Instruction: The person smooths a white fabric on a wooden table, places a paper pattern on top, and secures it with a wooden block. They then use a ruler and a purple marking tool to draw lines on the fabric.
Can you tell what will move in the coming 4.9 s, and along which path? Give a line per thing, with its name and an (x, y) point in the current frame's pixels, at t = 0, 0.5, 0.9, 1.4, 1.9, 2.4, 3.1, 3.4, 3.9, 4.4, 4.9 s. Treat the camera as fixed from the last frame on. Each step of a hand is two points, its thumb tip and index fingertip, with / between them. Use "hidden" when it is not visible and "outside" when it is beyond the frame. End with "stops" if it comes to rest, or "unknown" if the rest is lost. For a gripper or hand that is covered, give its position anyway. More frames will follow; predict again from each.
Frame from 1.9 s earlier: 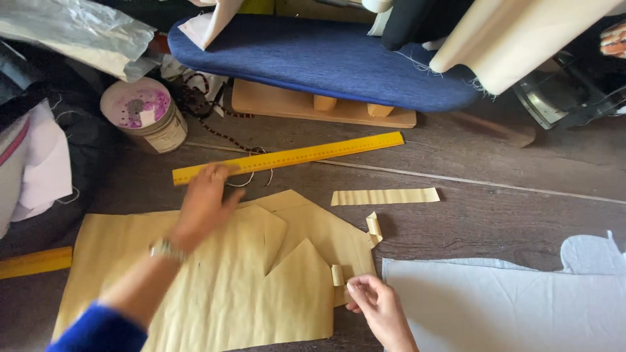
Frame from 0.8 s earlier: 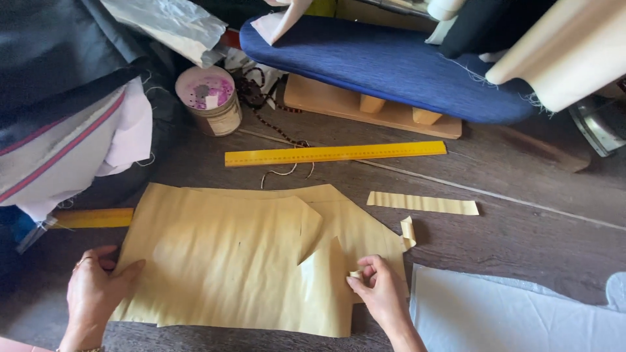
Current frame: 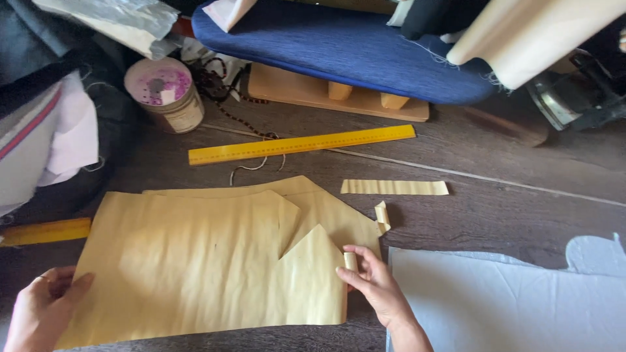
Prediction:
tan paper pattern with V-shaped notch: (207, 266) (217, 260) (206, 233) (239, 278) (243, 281) (244, 281) (252, 282) (252, 284) (251, 283) (250, 282) (255, 286)
left hand: (90, 277)/(86, 276) (96, 272)/(99, 266) (72, 275)/(82, 267) (106, 283)/(121, 271) (119, 265)/(123, 250) (124, 262)/(124, 250) (135, 262)/(135, 250) (139, 266)/(137, 254) (138, 266)/(138, 255) (137, 265)/(137, 255) (141, 257)/(141, 250)
right hand: (341, 271)/(344, 250) (357, 273)/(362, 266) (400, 262)/(399, 254) (392, 280)/(379, 263) (373, 263)/(378, 251) (386, 269)/(389, 248) (382, 267)/(386, 251) (385, 269)/(388, 249) (388, 267)/(389, 255) (386, 267)/(389, 262) (384, 273)/(388, 265)

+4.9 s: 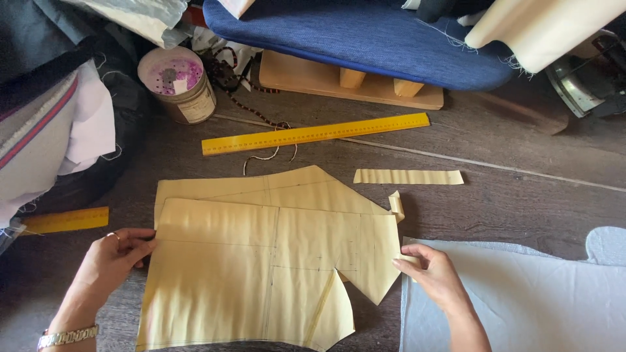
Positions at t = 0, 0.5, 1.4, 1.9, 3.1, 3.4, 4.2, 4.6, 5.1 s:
tan paper pattern with V-shaped notch: (266, 274) (273, 275) (422, 264) (597, 314) (508, 320) (516, 323) (507, 324) (511, 325) (520, 327)
left hand: (155, 245)/(155, 239) (165, 246)/(167, 242) (305, 245)/(302, 240) (490, 344)/(491, 332) outside/(413, 345) (418, 351)/(414, 350) outside outside outside
right hand: (395, 262)/(399, 254) (404, 262)/(403, 267) (572, 313)/(570, 309) outside outside outside outside outside outside

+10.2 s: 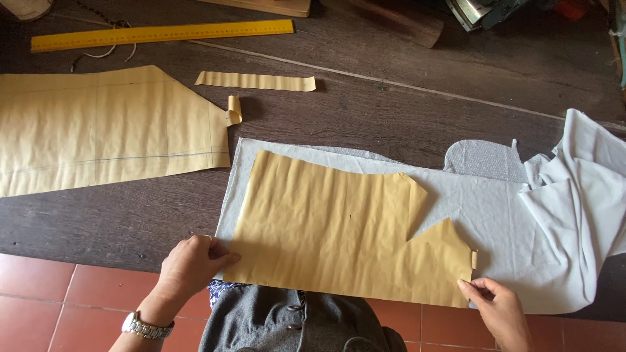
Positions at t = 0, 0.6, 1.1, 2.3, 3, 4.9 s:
left hand: (236, 259)/(214, 265) (236, 259)/(216, 266) (237, 259)/(217, 267) (237, 260)/(214, 266) (247, 265)/(268, 240) (303, 256)/(308, 224)
right hand: (462, 285)/(464, 294) (461, 284)/(464, 293) (461, 284)/(463, 295) (462, 286)/(465, 291) (463, 282)/(469, 294) (423, 82)/(429, 64)

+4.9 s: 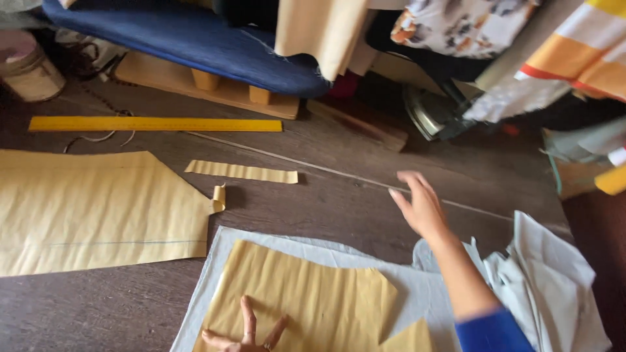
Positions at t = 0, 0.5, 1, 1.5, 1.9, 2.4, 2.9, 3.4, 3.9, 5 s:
long dark wooden block: (358, 124) (358, 124) (356, 166) (309, 309) (318, 313) (327, 318) stops
right hand: (394, 192)/(399, 177) (359, 143)/(372, 118) (362, 195)/(382, 180) (316, 338)/(335, 309) (329, 338)/(345, 313) (446, 323)/(437, 313) outside outside outside outside/(490, 346)

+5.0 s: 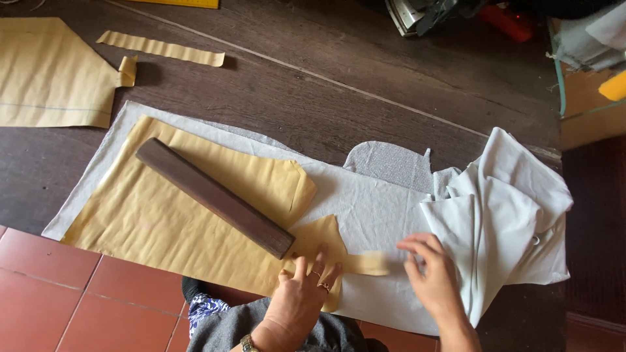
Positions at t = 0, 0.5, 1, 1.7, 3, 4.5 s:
left hand: (315, 293)/(338, 264) (318, 292)/(338, 264) (317, 291)/(334, 267) (172, 242)/(130, 212) (184, 247)/(139, 207) (180, 245)/(135, 203)
right hand: (411, 258)/(395, 248) (319, 219)/(300, 210) (306, 201)/(294, 193) (281, 215)/(275, 205) (335, 299)/(317, 306) (313, 247)/(286, 252)

